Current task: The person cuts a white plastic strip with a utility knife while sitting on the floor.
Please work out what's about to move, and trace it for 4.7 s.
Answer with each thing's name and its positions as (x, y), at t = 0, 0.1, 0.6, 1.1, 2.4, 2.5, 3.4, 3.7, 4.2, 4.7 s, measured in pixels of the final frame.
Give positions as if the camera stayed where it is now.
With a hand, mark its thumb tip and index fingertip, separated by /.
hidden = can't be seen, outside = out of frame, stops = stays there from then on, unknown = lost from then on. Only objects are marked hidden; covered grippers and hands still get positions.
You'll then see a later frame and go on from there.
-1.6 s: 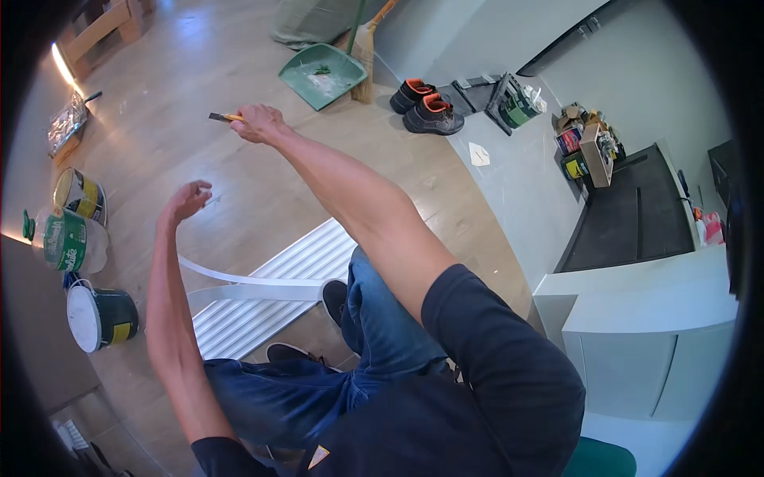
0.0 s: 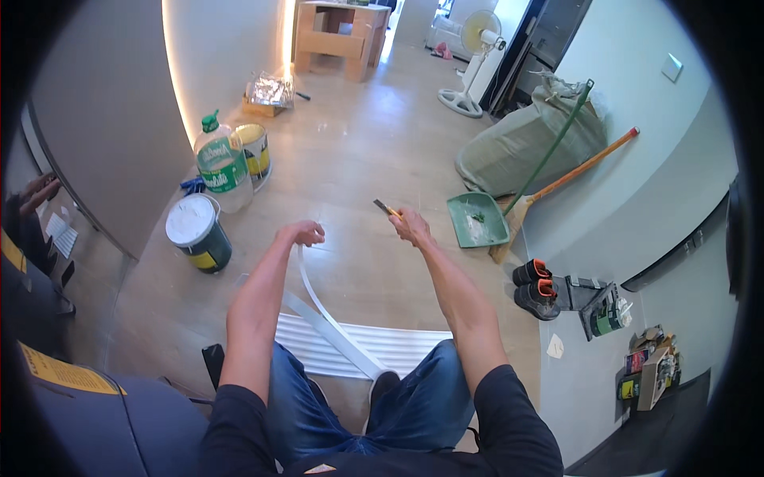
yellow utility knife: (392, 212) (388, 210) (398, 199) (554, 287) (313, 164) (322, 167) (387, 226) (368, 219) (383, 238) (376, 238)
left hand: (322, 240)/(321, 235) (320, 243)/(320, 239) (315, 227)/(316, 222) (266, 158)/(272, 153) (348, 240)/(342, 232) (342, 240)/(337, 234) (319, 243)/(317, 238) (317, 245)/(315, 239) (317, 245)/(315, 241) (312, 247)/(310, 243)
right hand: (392, 217)/(397, 217) (390, 215)/(395, 214) (397, 209)/(404, 209) (543, 285)/(544, 290) (318, 186)/(328, 181) (323, 188)/(328, 181) (392, 235)/(395, 234) (374, 231)/(379, 230) (390, 249)/(392, 247) (385, 248)/(387, 246)

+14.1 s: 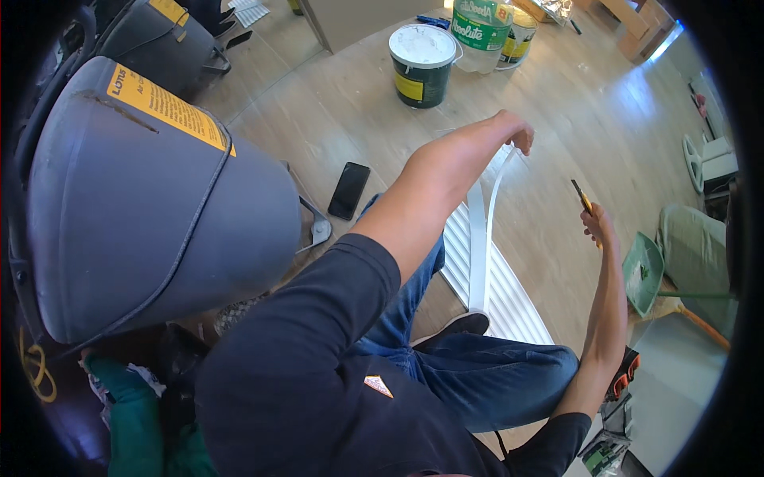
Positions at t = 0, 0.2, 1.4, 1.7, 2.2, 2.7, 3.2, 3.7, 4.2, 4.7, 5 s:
left hand: (526, 155)/(521, 152) (524, 156)/(518, 154) (515, 153)/(514, 148) (517, 152)/(512, 146) (529, 146)/(530, 136) (526, 136)/(531, 118) (515, 140)/(512, 124) (518, 143)/(515, 131) (514, 141)/(512, 131) (520, 144)/(518, 132) (519, 143)/(519, 132)

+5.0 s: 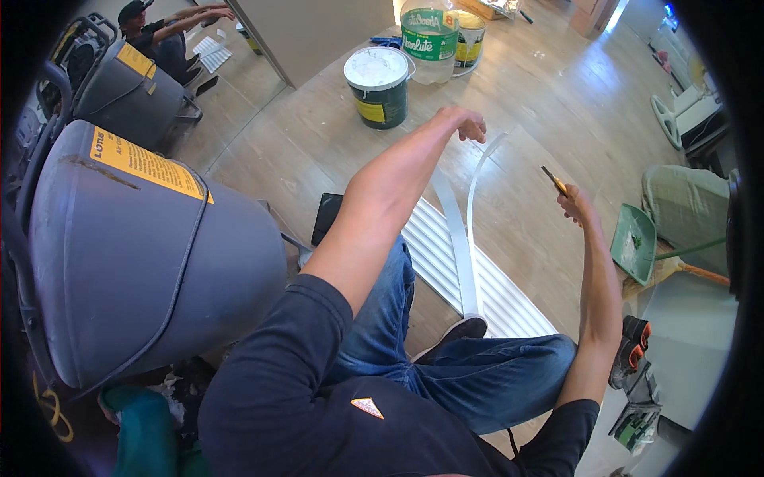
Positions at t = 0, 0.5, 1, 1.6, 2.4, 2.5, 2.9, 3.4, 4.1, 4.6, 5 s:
yellow utility knife: (559, 186) (562, 190) (561, 193) (546, 207) (603, 333) (575, 406) (511, 470) (508, 464) (523, 446) (537, 388) (514, 294)
left hand: (484, 144)/(482, 133) (486, 148)/(484, 138) (477, 143)/(477, 134) (460, 170)/(456, 171) (509, 166)/(509, 164) (506, 165)/(506, 163) (495, 148)/(495, 145) (487, 133)/(489, 131) (482, 132)/(482, 129) (479, 133)/(479, 131) (455, 133)/(458, 130)
right hand: (561, 199)/(564, 199) (562, 202)/(565, 203) (562, 205)/(562, 204) (550, 219)/(551, 219) (592, 335)/(589, 342) (575, 394)/(568, 397) (522, 465)/(514, 462) (520, 460)/(515, 456) (535, 442)/(531, 436) (536, 379)/(531, 378) (502, 299)/(500, 301)

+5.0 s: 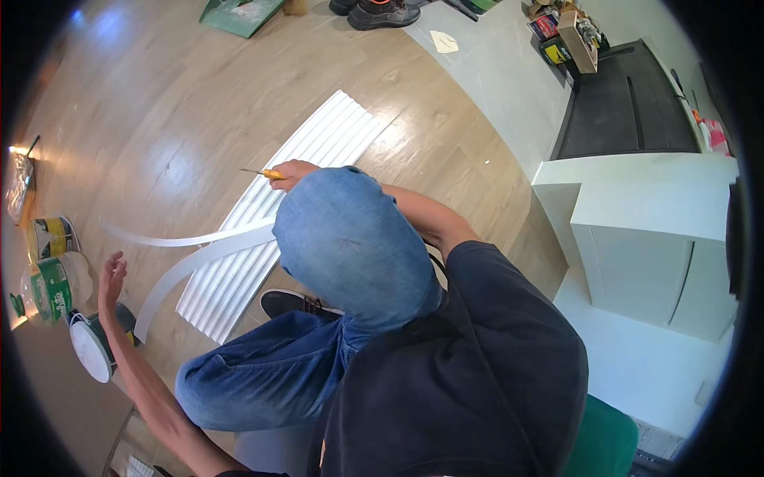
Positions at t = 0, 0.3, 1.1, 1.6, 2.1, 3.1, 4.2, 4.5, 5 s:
yellow utility knife: (271, 174) (269, 189) (278, 167) (251, 192) (252, 209) (240, 203) (238, 218) (249, 218) (250, 220)
left hand: (122, 260)/(120, 251) (125, 268)/(121, 258) (233, 276)/(227, 268) (222, 259)/(224, 255) (224, 246)/(227, 242) (234, 234)/(237, 228) (232, 235)/(235, 232) stops
right hand: (276, 190)/(281, 189) (272, 202)/(276, 199) (279, 177)/(279, 172) (257, 204)/(253, 198) (259, 222)/(258, 218) (245, 215)/(245, 204) (246, 220)/(245, 212) (258, 220)/(259, 212) (258, 222)/(262, 213)

